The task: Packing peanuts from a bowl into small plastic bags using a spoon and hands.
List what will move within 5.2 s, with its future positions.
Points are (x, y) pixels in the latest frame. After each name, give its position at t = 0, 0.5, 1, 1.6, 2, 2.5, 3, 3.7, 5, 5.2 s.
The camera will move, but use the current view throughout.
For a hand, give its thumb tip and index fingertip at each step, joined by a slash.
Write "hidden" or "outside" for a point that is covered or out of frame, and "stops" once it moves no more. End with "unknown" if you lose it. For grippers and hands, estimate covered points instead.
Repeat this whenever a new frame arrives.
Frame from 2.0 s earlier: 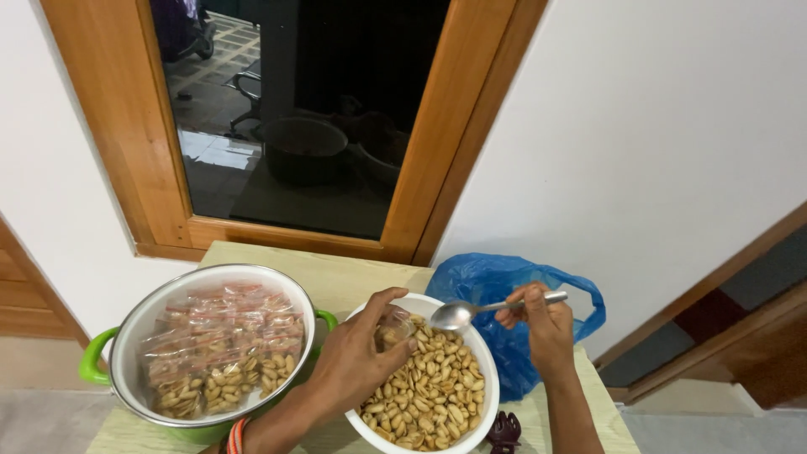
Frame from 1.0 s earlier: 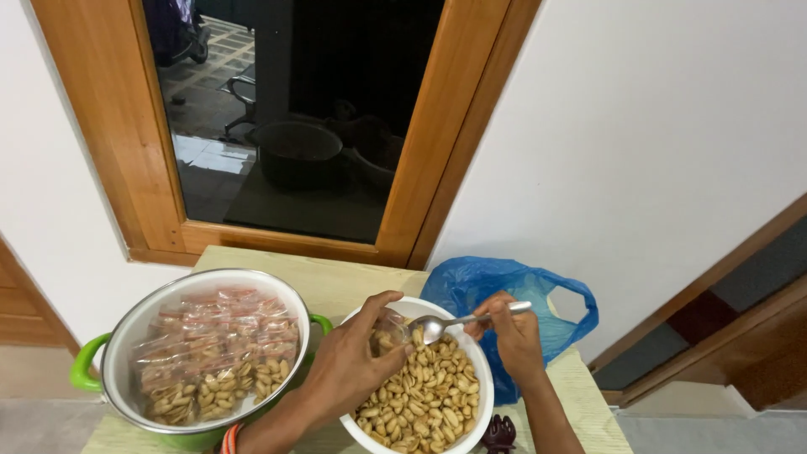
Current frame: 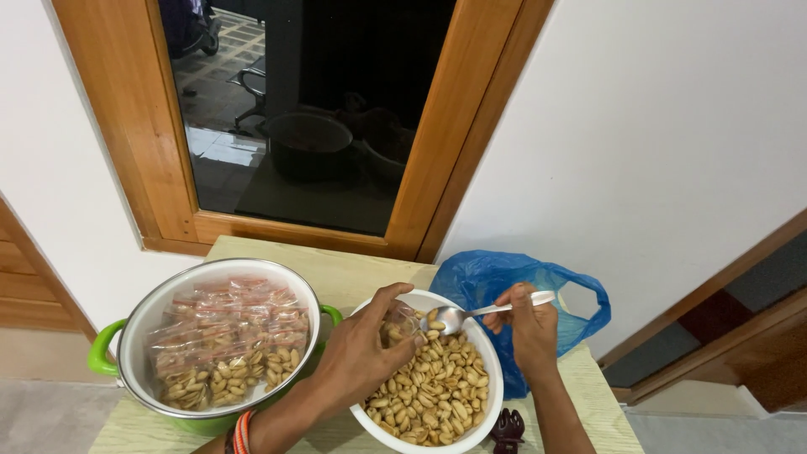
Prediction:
metal spoon: (484, 310) (484, 312) (491, 313) (488, 316) (472, 316) (471, 305) (468, 311) (469, 315) (466, 307) (469, 307)
right hand: (518, 288)/(498, 304) (512, 285)/(493, 306) (530, 288)/(509, 304) (524, 286)/(504, 308) (500, 295)/(483, 312) (508, 298)/(487, 305) (473, 312)/(460, 311) (493, 304)/(479, 311) (493, 300)/(476, 305) (499, 298)/(481, 305)

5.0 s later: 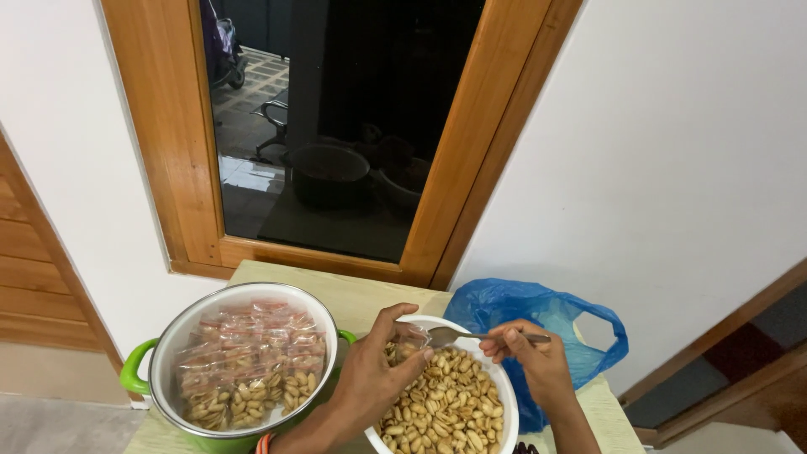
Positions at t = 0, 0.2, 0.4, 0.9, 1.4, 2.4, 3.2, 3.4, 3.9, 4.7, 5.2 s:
metal spoon: (479, 337) (482, 337) (486, 335) (498, 342) (493, 331) (481, 326) (480, 345) (485, 346) (509, 336) (500, 311) (501, 303)
left hand: (431, 354)/(416, 307) (430, 355)/(416, 308) (430, 355)/(415, 307) (433, 358)/(420, 310) (433, 362)/(420, 312) (433, 361)/(421, 311) (435, 365)/(423, 313) stops
right hand: (507, 330)/(489, 334) (512, 328)/(494, 335) (523, 323)/(507, 329) (540, 316)/(521, 332) (541, 314)/(523, 323) (527, 318)/(503, 323) (515, 314)/(499, 332) (517, 313)/(503, 331) (554, 301)/(534, 321) (539, 260)/(523, 290) (530, 246)/(517, 281)

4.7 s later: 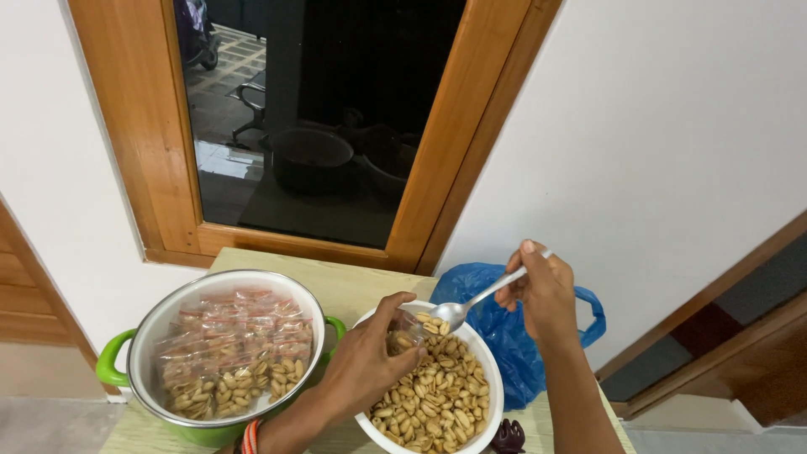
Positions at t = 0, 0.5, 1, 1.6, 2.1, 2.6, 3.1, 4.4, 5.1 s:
metal spoon: (485, 293) (483, 287) (479, 287) (473, 290) (461, 291) (480, 295) (478, 294) (501, 353) (501, 353)
left hand: (423, 350)/(412, 297) (422, 352)/(416, 299) (425, 355)/(417, 300) (425, 355)/(418, 303) (428, 354)/(419, 301) (425, 353)/(420, 303) (426, 354)/(418, 300) (413, 330)/(413, 299) (402, 323)/(408, 303)
right hand: (524, 243)/(508, 272) (515, 229)/(502, 263) (513, 228)/(500, 260) (510, 228)/(500, 263) (496, 231)/(486, 264) (524, 239)/(508, 271) (527, 242)/(508, 273) (430, 328)/(425, 311) (410, 342)/(419, 334)

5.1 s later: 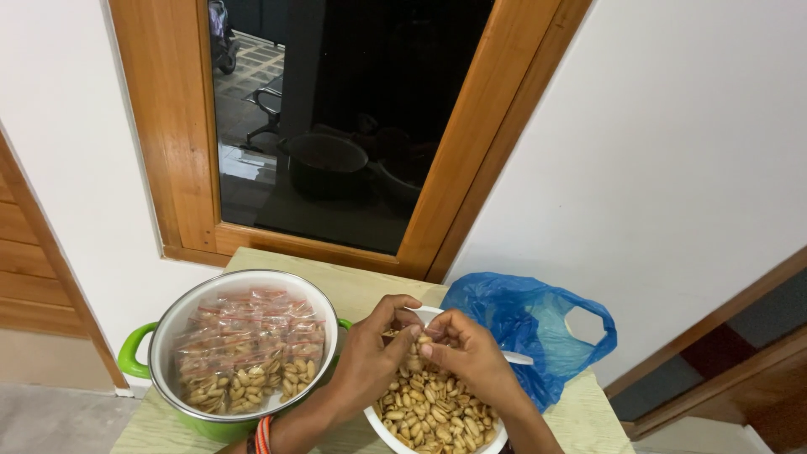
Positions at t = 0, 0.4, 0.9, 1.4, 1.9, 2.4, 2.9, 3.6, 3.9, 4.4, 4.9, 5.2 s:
small clear zip bag with peanuts: (414, 337) (422, 332) (427, 330) (429, 331) (424, 334) (423, 335) (430, 336) (346, 322) (278, 353) (284, 376) hidden hidden
left hand: (415, 326)/(420, 307) (424, 339)/(422, 302) (431, 343)/(425, 303) (426, 344)/(425, 299) (425, 331)/(419, 300) (431, 348)/(426, 298) (428, 356)/(432, 301) (352, 306)/(359, 304) (270, 325)/(278, 327) (284, 370)/(290, 375) (399, 350)/(414, 330) (462, 387)/(464, 375)
right hand: (421, 346)/(430, 338) (435, 333)/(444, 335) (418, 354)/(430, 314) (422, 352)/(429, 314) (434, 334)/(430, 328) (436, 333)/(435, 330) (449, 324)/(444, 326) (465, 329)/(457, 325) (482, 322)/(475, 319) (583, 345)/(574, 340) (535, 314)/(520, 308) (488, 323)/(487, 322)

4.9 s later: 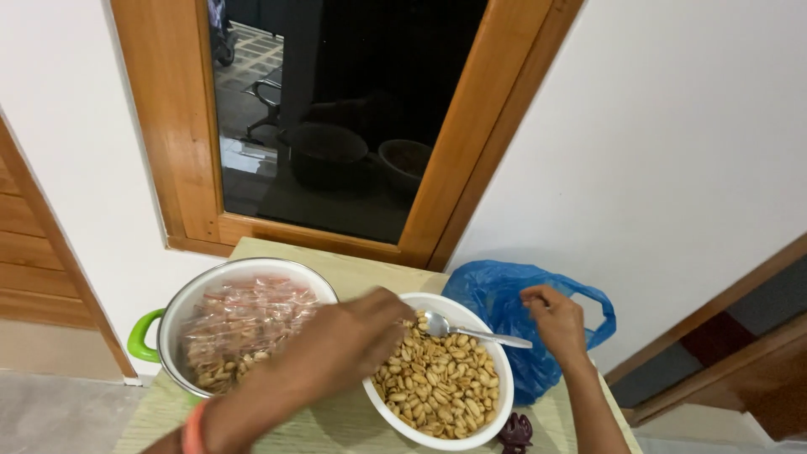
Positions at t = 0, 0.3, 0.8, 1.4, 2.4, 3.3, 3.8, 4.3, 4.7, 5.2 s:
small empty clear zip bag: hidden hidden hidden hidden hidden (514, 302) (526, 304) (519, 315) (461, 336) (462, 317)
left hand: (402, 333)/(416, 314) (463, 370)/(465, 359) (454, 363)/(456, 358) (452, 361)/(453, 357) (447, 359)/(448, 355) (447, 360)/(446, 358) (447, 362)/(445, 358) (450, 354)/(453, 340) (438, 349)/(459, 311) (437, 321)/(439, 327)
right hand: (536, 300)/(521, 295) (489, 310)/(488, 310) (496, 320)/(495, 321) (490, 329)/(490, 319) (511, 314)/(516, 302) (519, 297)/(518, 293) (534, 304)/(532, 305) (538, 309)/(541, 315) (484, 320)/(486, 321) (488, 302)/(490, 311)

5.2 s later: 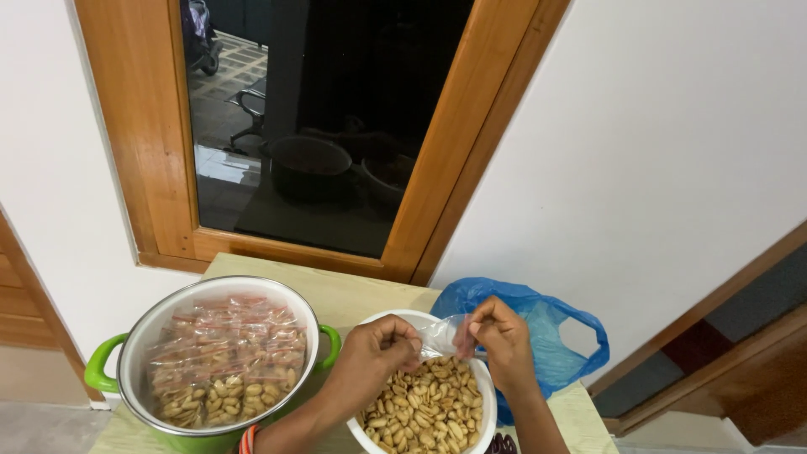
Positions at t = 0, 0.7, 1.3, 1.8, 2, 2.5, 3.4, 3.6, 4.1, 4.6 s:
small empty clear zip bag: (444, 337) (439, 331) (438, 343) (438, 337) (440, 333) (435, 338) (442, 362) (441, 365) (434, 355) (434, 358)
left hand: (418, 342)/(419, 349) (410, 333)/(406, 319) (411, 327)/(411, 337) (422, 343)/(421, 336) (413, 337)/(415, 330) (411, 327)/(415, 329) (442, 377)/(454, 326) (440, 374)/(453, 328) stops
right hand: (469, 321)/(472, 330) (470, 319)/(472, 329) (468, 330)/(469, 339) (466, 324)/(468, 334) (473, 323)/(474, 333) (455, 334)/(446, 330) (439, 339)/(433, 347) (438, 343)/(431, 350) (446, 333)/(439, 347) (446, 343)/(431, 342)

